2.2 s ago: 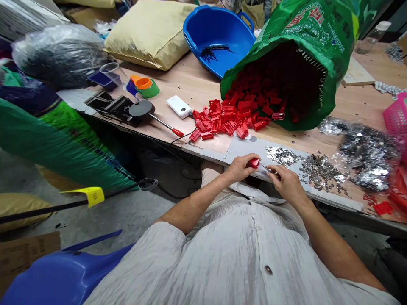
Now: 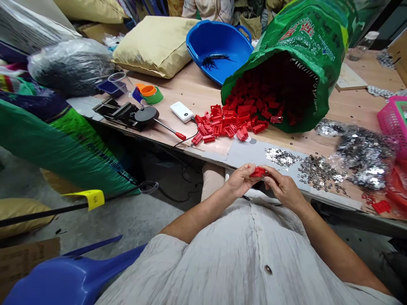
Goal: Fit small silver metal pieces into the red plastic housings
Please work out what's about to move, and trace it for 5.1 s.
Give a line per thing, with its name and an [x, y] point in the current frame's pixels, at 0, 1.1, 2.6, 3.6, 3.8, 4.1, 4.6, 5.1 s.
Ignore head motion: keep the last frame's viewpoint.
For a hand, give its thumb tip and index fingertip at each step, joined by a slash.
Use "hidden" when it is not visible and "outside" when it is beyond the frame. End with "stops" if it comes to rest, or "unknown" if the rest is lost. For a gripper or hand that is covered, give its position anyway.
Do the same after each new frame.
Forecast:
red plastic housing: [258, 172] [248, 179] hidden hidden hidden hidden hidden hidden
red plastic housing: hidden hidden hidden [273, 186] [271, 184] [269, 185] [262, 172] [264, 174]
small yellow-handled screwdriver: hidden hidden hidden [287, 172] [285, 171] [282, 173] [284, 174] [277, 176]
left hand: [257, 165]/[253, 171] [255, 180]/[251, 178] [242, 144]/[241, 143] [268, 181]/[264, 178] [269, 187]/[269, 174] [269, 187]/[269, 177] [258, 176]/[264, 174] [259, 178]/[267, 177]
right hand: [266, 179]/[259, 166] [307, 174]/[305, 171] [301, 167]/[302, 167] [276, 174]/[275, 174] [273, 175]/[271, 175] [271, 174]/[270, 175] [277, 173]/[274, 172] [273, 175]/[268, 175]

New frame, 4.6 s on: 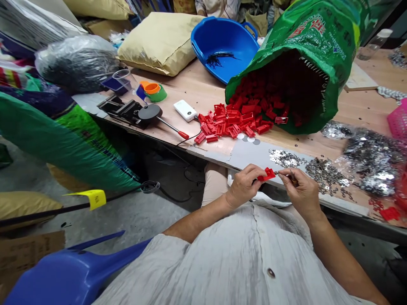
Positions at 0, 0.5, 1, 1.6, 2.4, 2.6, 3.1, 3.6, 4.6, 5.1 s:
red plastic housing: [266, 175] [268, 177] [267, 177] [269, 179] [266, 185] [266, 185] [266, 182] [265, 179] [264, 182] [265, 183]
small yellow-handled screwdriver: [289, 177] [282, 179] [286, 179] [298, 176] [294, 183] [293, 184] [294, 183] [287, 184] stops
small silver metal piece: hidden hidden hidden [282, 174] [275, 176] [274, 176] [275, 176] hidden hidden hidden
left hand: [262, 179]/[269, 177] [263, 181]/[272, 180] [261, 182]/[271, 176] [268, 182]/[265, 177] [275, 177]/[272, 179] [273, 175]/[271, 179] [276, 182]/[273, 175] [274, 186]/[272, 172] [273, 189]/[269, 175] [274, 190]/[270, 175]
right hand: [282, 176]/[279, 175] [277, 178]/[272, 178] [278, 178]/[274, 178] [283, 175]/[282, 176] [280, 180]/[280, 179] [280, 181]/[280, 180] [281, 181]/[281, 180] [279, 183]/[278, 184] [276, 183]/[272, 183] [275, 184]/[274, 183]

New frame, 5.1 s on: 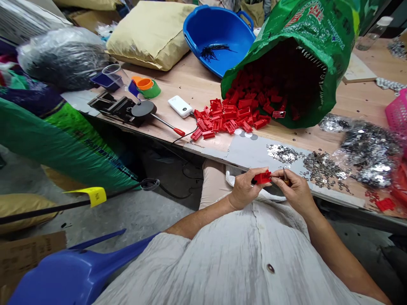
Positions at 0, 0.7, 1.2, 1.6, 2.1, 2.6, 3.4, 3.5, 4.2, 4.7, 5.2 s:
red plastic housing: [263, 178] [265, 181] [264, 179] [260, 173] [260, 170] [260, 169] [263, 167] [263, 167] [256, 167] stops
small yellow-handled screwdriver: [284, 177] [283, 174] [284, 177] [288, 174] [293, 171] [298, 168] hidden hidden [274, 173] [269, 173] [266, 172]
left hand: [271, 185]/[267, 170] [271, 187]/[272, 174] [271, 187]/[269, 175] [268, 181]/[264, 171] [266, 179]/[263, 162] [264, 174]/[262, 156] [266, 173]/[267, 156] [267, 174]/[268, 157] [263, 176]/[263, 160] [257, 171]/[262, 156] [256, 171]/[262, 155]
right hand: [273, 179]/[271, 178] [272, 179]/[276, 180] [271, 181]/[274, 183] [295, 169]/[294, 170] [291, 165]/[292, 167] [287, 167]/[285, 165] [274, 177]/[269, 177] [274, 178]/[269, 178] [274, 175]/[266, 168] [268, 175]/[262, 170] [265, 173]/[260, 170]

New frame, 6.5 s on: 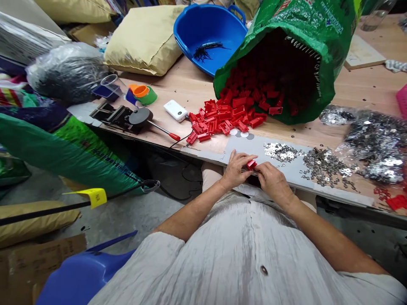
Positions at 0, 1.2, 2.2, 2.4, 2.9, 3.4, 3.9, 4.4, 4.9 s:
red plastic housing: [251, 164] [251, 165] [256, 174] [256, 173] [258, 173] [259, 176] [260, 178] [255, 186] hidden
left hand: [255, 172]/[257, 157] [255, 171]/[257, 157] [253, 164]/[259, 170] [252, 162]/[259, 170] [253, 164]/[257, 169] [256, 169]/[255, 173] [257, 170]/[257, 174] [256, 181]/[252, 183] [256, 182]/[253, 180]
right hand: [259, 172]/[253, 171] [260, 173]/[256, 173] [267, 183]/[261, 165] [265, 182]/[259, 166] [266, 179]/[260, 168] [268, 178]/[262, 170] [262, 182]/[261, 175] [276, 180]/[276, 172] [313, 172]/[310, 171]

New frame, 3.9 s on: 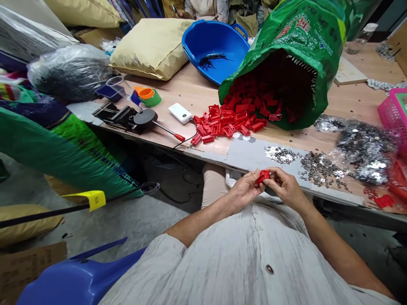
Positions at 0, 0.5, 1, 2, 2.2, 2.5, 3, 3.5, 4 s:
red plastic housing: [263, 176] [257, 186] hidden hidden hidden hidden hidden hidden hidden
red plastic housing: hidden hidden hidden hidden [245, 135] [256, 148] [267, 171] [263, 170] [263, 173]
small silver metal piece: hidden hidden hidden hidden hidden [288, 164] [270, 165] [276, 169] hidden
left hand: [260, 170]/[260, 172] [258, 180]/[254, 182] [257, 182]/[254, 180] [250, 139]/[248, 134] [248, 140]/[246, 139] [255, 154]/[257, 152] [264, 167]/[263, 164] [268, 176]/[260, 164] [271, 179]/[268, 166]
right hand: [265, 180]/[263, 174] [277, 180]/[276, 173] [310, 173]/[307, 172] [306, 173]/[306, 171] [305, 172]/[306, 171] [292, 167]/[291, 165] [274, 170]/[271, 169] [281, 173]/[280, 170] [274, 175]/[269, 173]

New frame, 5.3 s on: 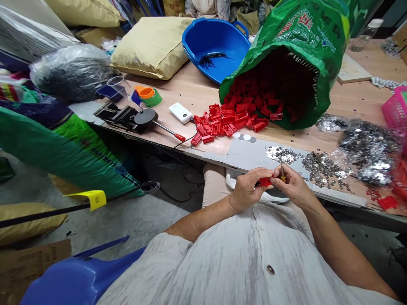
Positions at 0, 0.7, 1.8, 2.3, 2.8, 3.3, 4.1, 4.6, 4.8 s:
red plastic housing: [266, 181] [265, 186] [260, 171] [263, 172] [256, 168] [255, 165] [255, 165] [253, 167] [258, 171]
small yellow-handled screwdriver: [282, 171] [279, 183] [287, 175] [280, 174] [275, 172] [269, 172] [263, 170] [271, 173] hidden
left hand: [273, 187]/[274, 177] [269, 195]/[265, 181] [263, 174]/[263, 160] [266, 176]/[267, 162] [263, 176]/[262, 164] [258, 171]/[263, 162] [258, 171]/[262, 164] [261, 173]/[260, 165] [258, 166]/[254, 170]
right hand: [270, 178]/[276, 179] [274, 190]/[273, 185] [275, 174]/[273, 174] [269, 183]/[267, 182] [274, 175]/[268, 167] [267, 173]/[263, 171] [264, 170]/[261, 172] [271, 176]/[266, 171] [269, 180]/[264, 166]

